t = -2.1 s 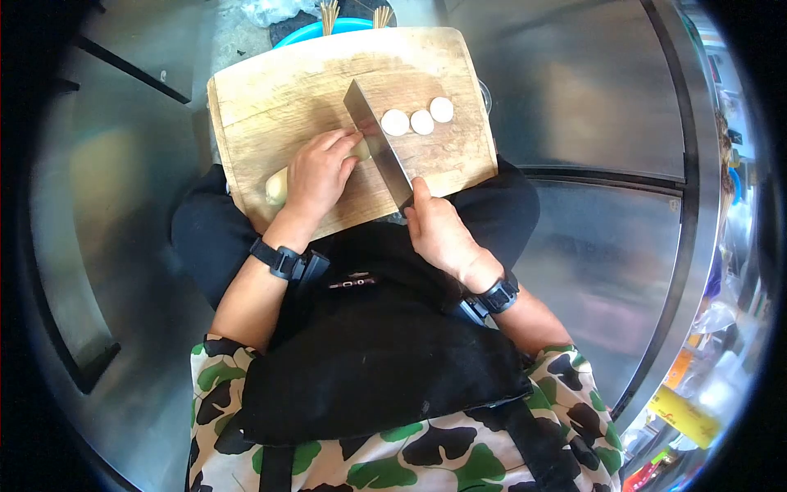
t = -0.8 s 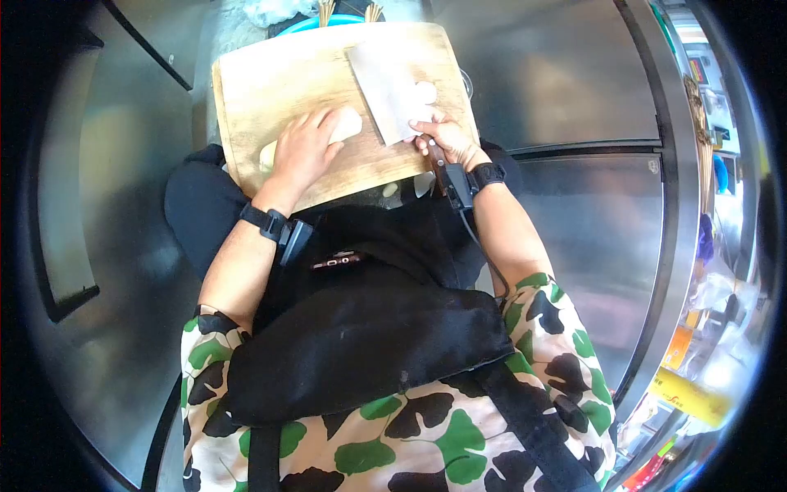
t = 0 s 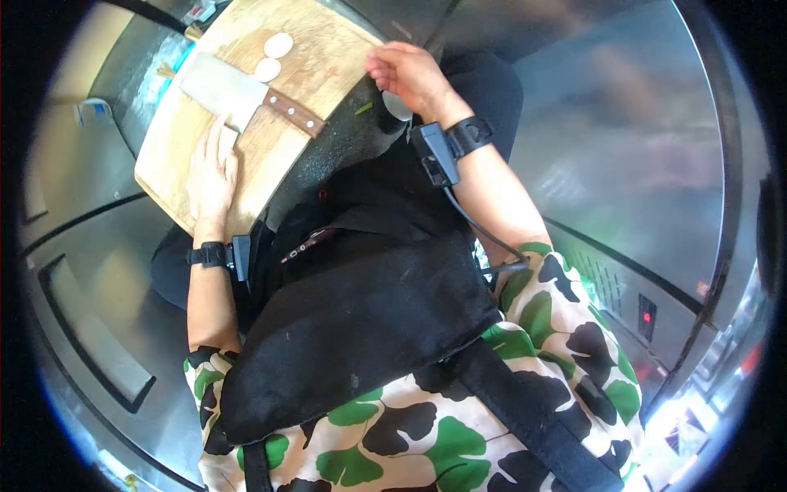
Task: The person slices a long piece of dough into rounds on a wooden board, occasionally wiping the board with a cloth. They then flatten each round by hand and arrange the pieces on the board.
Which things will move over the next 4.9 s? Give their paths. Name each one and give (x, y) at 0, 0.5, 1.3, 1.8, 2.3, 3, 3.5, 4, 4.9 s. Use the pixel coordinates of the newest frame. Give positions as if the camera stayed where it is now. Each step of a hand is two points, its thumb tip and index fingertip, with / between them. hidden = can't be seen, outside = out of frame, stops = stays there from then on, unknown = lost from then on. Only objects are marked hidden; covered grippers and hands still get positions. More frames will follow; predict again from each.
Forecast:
cleaver with wooden handle: (240, 96) (240, 96) (240, 96) (240, 96) (240, 96) (240, 96) (233, 85) (230, 62) (245, 107)
long pale dough log: (215, 166) (215, 163) (207, 147) (205, 148) (201, 155) (203, 177) (205, 176) (207, 181) (206, 185)
left hand: (227, 151)/(223, 117) (230, 152)/(220, 118) (226, 160)/(216, 119) (227, 156)/(216, 120) (224, 156)/(213, 116) (218, 177)/(192, 148) (220, 176)/(196, 150) (220, 175)/(198, 149) (216, 160)/(206, 145)
right hand: (365, 53)/(358, 59) (349, 119)/(352, 112) unknown

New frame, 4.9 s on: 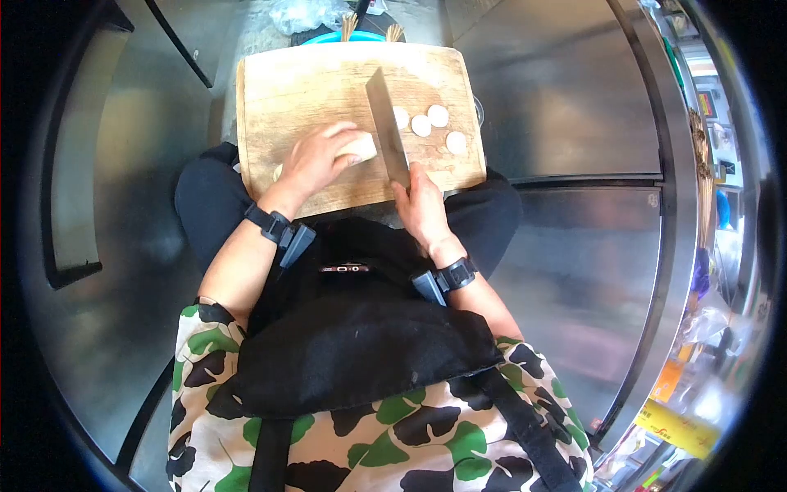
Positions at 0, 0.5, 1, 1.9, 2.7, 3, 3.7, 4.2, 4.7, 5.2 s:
cleaver with wooden handle: (389, 133) (398, 134) (389, 161) (376, 162) (366, 153) (391, 134) (382, 161) (368, 156) (363, 134) (500, 167)
long pale dough log: (325, 160) (330, 170) (331, 177) (327, 175) (325, 173) (331, 172) (332, 174) (326, 173) (326, 175) (322, 153)
notched round dough slice: hidden hidden hidden (398, 127) (398, 127) (398, 127) (398, 127) (398, 127) (398, 127) (419, 146)
left hand: (354, 152)/(357, 134) (360, 175)/(373, 148) (362, 177)/(375, 154) (360, 173)/(369, 154) (358, 168)/(364, 148) (357, 170)/(365, 146) (361, 173)/(370, 151) (358, 169)/(361, 150) (360, 171)/(363, 145) (388, 158)/(402, 139)
right hand: (397, 184)/(406, 176) (414, 188)/(417, 179) (426, 219)/(422, 193) (415, 221)/(417, 210) (397, 205)/(400, 193) (415, 183)/(420, 169) (419, 220)/(421, 208) (407, 211)/(408, 199) (398, 181)/(399, 168) (501, 199)/(497, 190)

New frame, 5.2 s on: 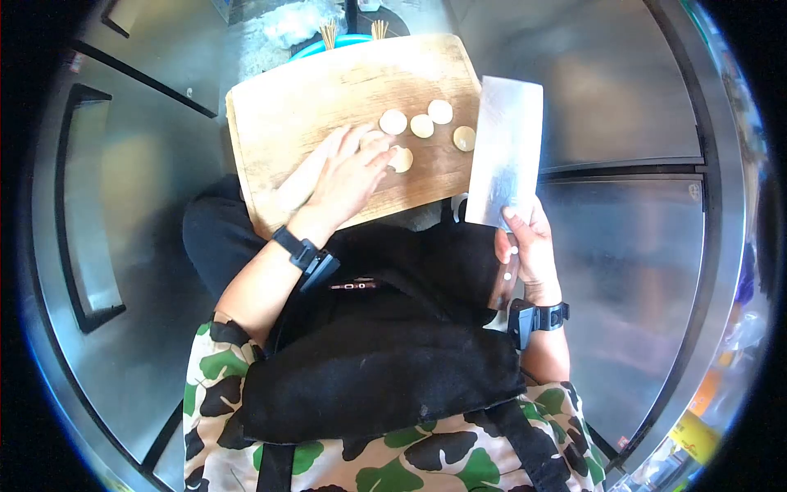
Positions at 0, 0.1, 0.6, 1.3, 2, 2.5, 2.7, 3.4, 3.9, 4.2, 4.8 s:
cleaver with wooden handle: (507, 166) (513, 170) (481, 176) (416, 203) (481, 201) (456, 194) (450, 204) (461, 209) (460, 205) (462, 200) (461, 195)
notched round dough slice: (401, 159) (404, 160) (404, 182) (387, 184) (415, 181) (302, 274) (225, 344) hidden hidden hidden hidden
left hand: (379, 172)/(390, 149) (393, 173)/(406, 156) (398, 187)/(396, 169) (388, 190)/(384, 178) (409, 179)/(413, 171) (418, 175)/(422, 174) (401, 176)/(403, 181) unknown
right hand: (506, 207)/(504, 195) (517, 209)/(512, 197) (482, 225)/(482, 210) (436, 255)/(443, 244) (487, 241)/(485, 229) (465, 234)/(465, 216) (461, 246)/(461, 231) (471, 250)/(467, 232) (471, 243)/(466, 227) stops

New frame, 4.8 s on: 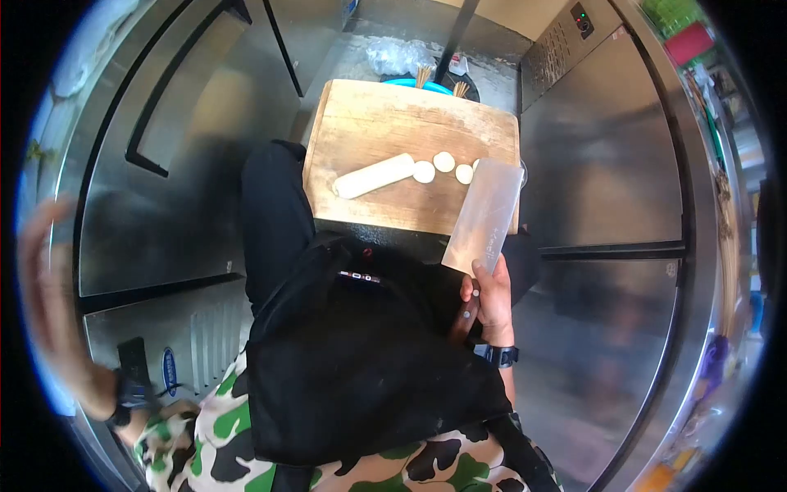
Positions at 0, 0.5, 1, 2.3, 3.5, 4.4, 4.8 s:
cleaver with wooden handle: (482, 226) (447, 236) (443, 177) (408, 182) (400, 185) stops
pale round dough slice: (444, 161) (444, 161) (461, 155) stops
pale round dough slice: hidden hidden hidden (410, 175) (407, 171) (422, 156) (422, 156)
left hand: (77, 260)/(70, 222) (380, 188)/(392, 153) (379, 189)/(397, 162) (388, 192)/(400, 179) (390, 187)/(401, 172) (389, 192)/(399, 178) (390, 192)/(398, 179)
right hand: (475, 261)/(476, 251) (446, 271)/(448, 262) (446, 215)/(452, 206) (441, 238)/(439, 221) (430, 226)/(430, 216) (440, 240)/(440, 224) (437, 238)/(437, 224)

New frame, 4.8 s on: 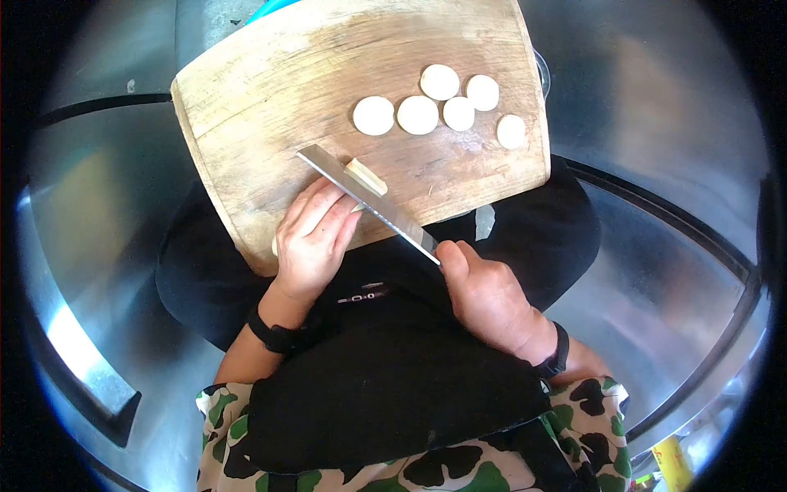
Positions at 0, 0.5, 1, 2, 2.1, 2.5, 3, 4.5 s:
cleaver with wooden handle: (370, 203) (349, 178) (394, 151) (363, 203) (359, 196) (345, 174) (378, 204) (452, 97)
pale round dough slice: (366, 177) (359, 165) (426, 151) stops
pale round dough slice: hidden hidden hidden (361, 178) (361, 178) (350, 154) (371, 118) (371, 118)
right hand: (452, 272)/(447, 257) (427, 235)/(425, 225) (456, 239)/(463, 225) (449, 267)/(444, 254) (443, 259)/(439, 247) (419, 230)/(418, 216) (458, 274)/(457, 263) (466, 155)/(460, 133)

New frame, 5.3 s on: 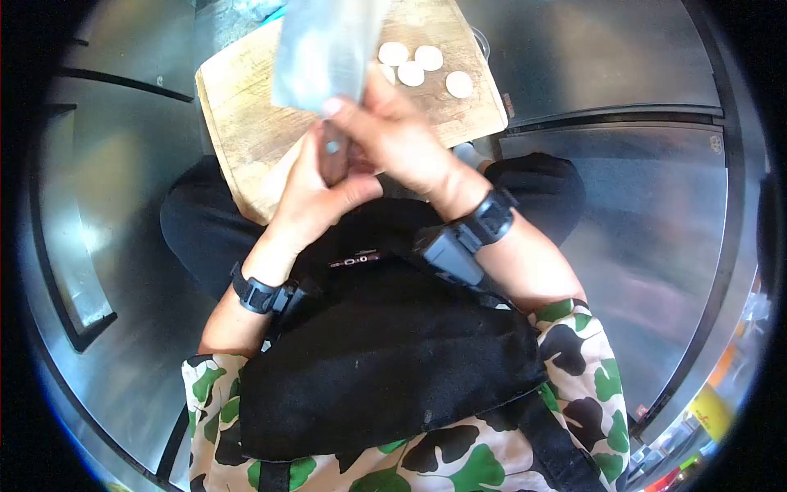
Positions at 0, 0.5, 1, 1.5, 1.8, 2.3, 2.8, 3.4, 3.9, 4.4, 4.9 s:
cleaver with wooden handle: (327, 59) (260, 75) (242, 89) (264, 73) (266, 68) (259, 69) (341, 7) (365, 142) (363, 126) (337, 156) (332, 153)
long pale dough log: (285, 172) (285, 172) (285, 172) (285, 172) (285, 172) (285, 172) (294, 152) (311, 158) (315, 162) (309, 167) (308, 168)
pale round dough slice: hidden hidden hidden hidden (408, 207) (359, 76) stops
left hand: (366, 179)/(342, 120) (306, 170)/(297, 154) (304, 170)/(292, 159) (302, 170)/(294, 156) (301, 159)/(294, 145) (298, 166)/(290, 155) (289, 172)/(274, 145) (310, 182)/(308, 144) (325, 172)/(326, 144) (321, 173)/(322, 152) (322, 169)/(321, 151)
right hand: (335, 105)/(331, 87) (442, 176)/(439, 169) (418, 159)/(416, 151) (413, 189)/(411, 184) (410, 195)/(410, 189) (312, 133)/(317, 113) (309, 65)/(318, 62) (403, 204)/(411, 183) (408, 193)/(412, 179) (409, 209)/(399, 191) (400, 201)/(397, 190)

